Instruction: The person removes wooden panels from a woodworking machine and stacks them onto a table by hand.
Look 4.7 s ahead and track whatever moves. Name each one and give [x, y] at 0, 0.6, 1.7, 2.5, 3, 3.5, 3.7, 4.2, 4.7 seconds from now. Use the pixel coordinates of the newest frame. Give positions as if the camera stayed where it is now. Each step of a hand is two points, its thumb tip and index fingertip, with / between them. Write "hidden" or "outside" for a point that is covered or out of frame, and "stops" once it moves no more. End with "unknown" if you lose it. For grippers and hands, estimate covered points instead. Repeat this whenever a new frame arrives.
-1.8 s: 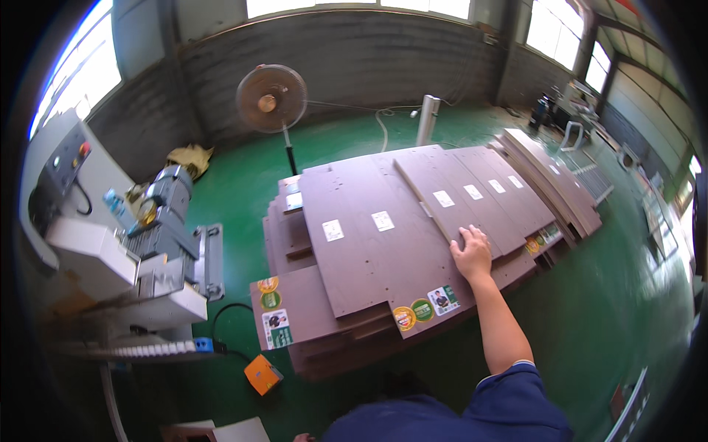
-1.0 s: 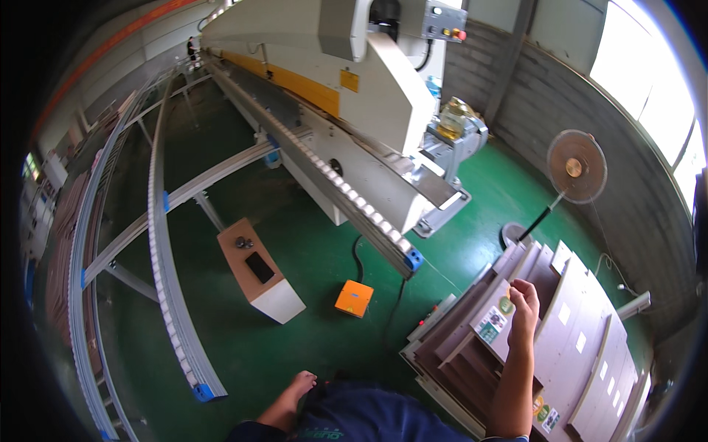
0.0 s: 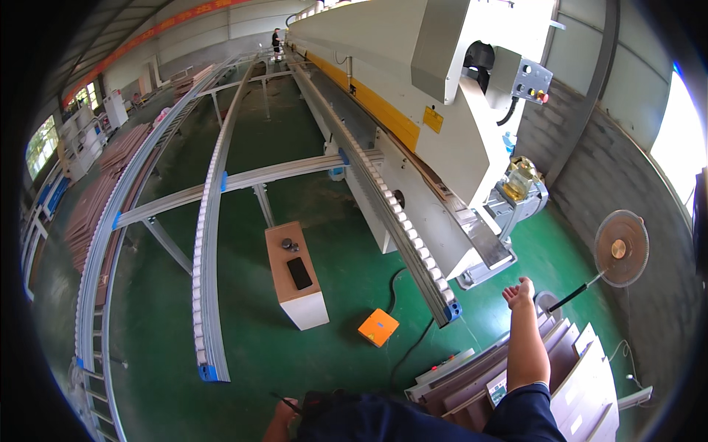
narrow brown panel with green sticker: [440, 190] [440, 190] [519, 255] [597, 418] [580, 435] [581, 437] [582, 437] stops
left hand: [297, 407]/[296, 407] [304, 427]/[301, 429] [307, 409]/[307, 407] [319, 349]/[318, 352] [333, 359]/[330, 360] [327, 361]/[323, 362] [321, 364]/[316, 364] [322, 366]/[323, 369] [299, 389]/[299, 394]
right hand: [520, 275]/[514, 284] [511, 256]/[503, 269] [566, 308]/[561, 308] outside outside outside outside [562, 403]/[571, 399] [529, 301]/[528, 298]

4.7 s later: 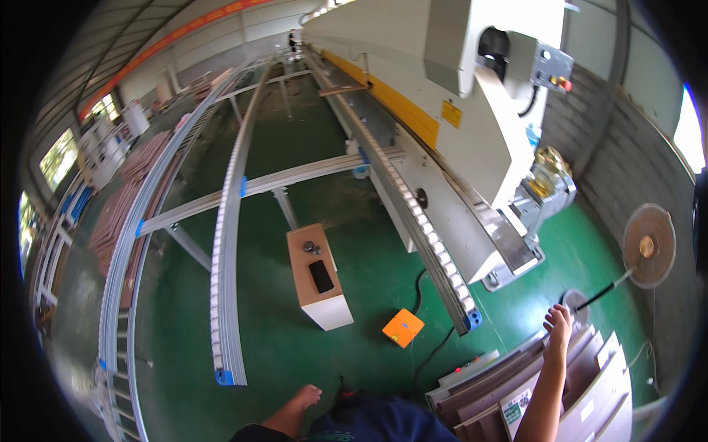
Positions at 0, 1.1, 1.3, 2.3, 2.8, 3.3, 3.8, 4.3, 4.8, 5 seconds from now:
narrow brown panel with white label: [343, 91] [343, 91] [343, 91] [343, 91] [343, 91] [343, 91] [492, 229] [591, 332] [578, 382] outside
left hand: [320, 391]/[320, 396] [331, 355]/[331, 357] [334, 323]/[336, 326] [337, 225]/[339, 233] [351, 216]/[352, 224] [356, 202]/[354, 216] [377, 206]/[381, 211] [402, 269]/[408, 265] [415, 350]/[436, 337] [423, 381]/[454, 372]
right hand: [553, 310]/[552, 305] [470, 358]/[464, 353] [461, 367]/[453, 363] [479, 389]/[475, 384] [473, 403]/[469, 399] [472, 412]/[469, 408] [468, 407]/[464, 403] [460, 402]/[456, 400] [490, 423]/[491, 418] outside

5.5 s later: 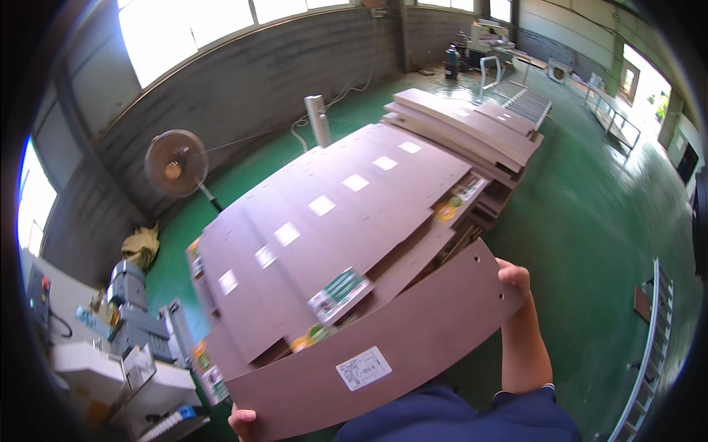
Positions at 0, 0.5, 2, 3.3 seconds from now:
narrow brown panel with white label: [376, 354] [492, 200] [472, 139] hidden
left hand: [248, 410]/[256, 378] [359, 256]/[381, 254] [515, 176]/[511, 179] [474, 435]/[475, 435]
right hand: [505, 269]/[477, 264] [597, 235]/[584, 221] [511, 153]/[510, 158] [343, 436]/[343, 438]

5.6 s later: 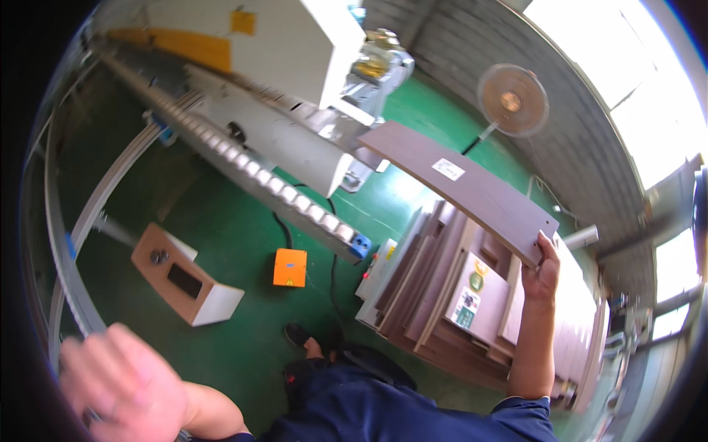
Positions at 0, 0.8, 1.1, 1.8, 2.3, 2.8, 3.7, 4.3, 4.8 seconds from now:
narrow brown panel with white label: [462, 182] [572, 434] outside [580, 436] [590, 374] [577, 362] hidden hidden hidden
left hand: [108, 430]/[104, 410] [420, 420]/[418, 409] [424, 403]/[420, 396] [471, 394]/[467, 393] [472, 425]/[468, 422] [496, 436]/[491, 436] [451, 440]/[448, 440] outside [337, 441]/[335, 441]
right hand: [543, 235]/[538, 227] outside outside outside [586, 395]/[586, 395] [571, 388]/[569, 388] [509, 423]/[509, 421] [464, 412]/[458, 408] [472, 187]/[469, 187]

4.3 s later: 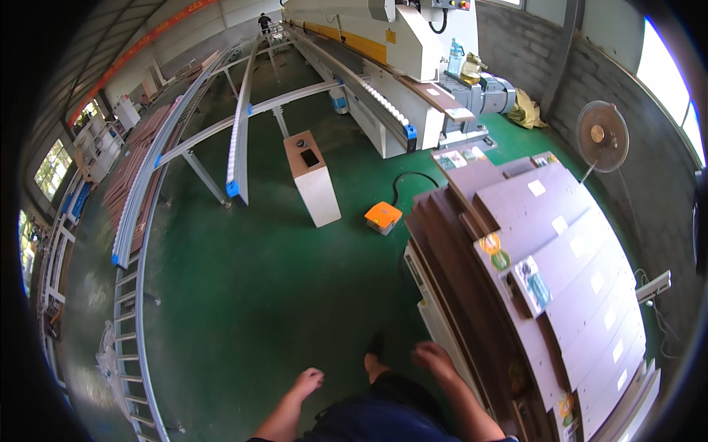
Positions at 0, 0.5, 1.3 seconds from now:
narrow brown panel with green sticker: [434, 95] [434, 95] [455, 100]
left hand: [321, 376]/[322, 377] [302, 339]/[301, 339] [332, 212]/[333, 216]
right hand: [422, 350]/[420, 346] [484, 112]/[490, 121] [496, 139]/[497, 141]

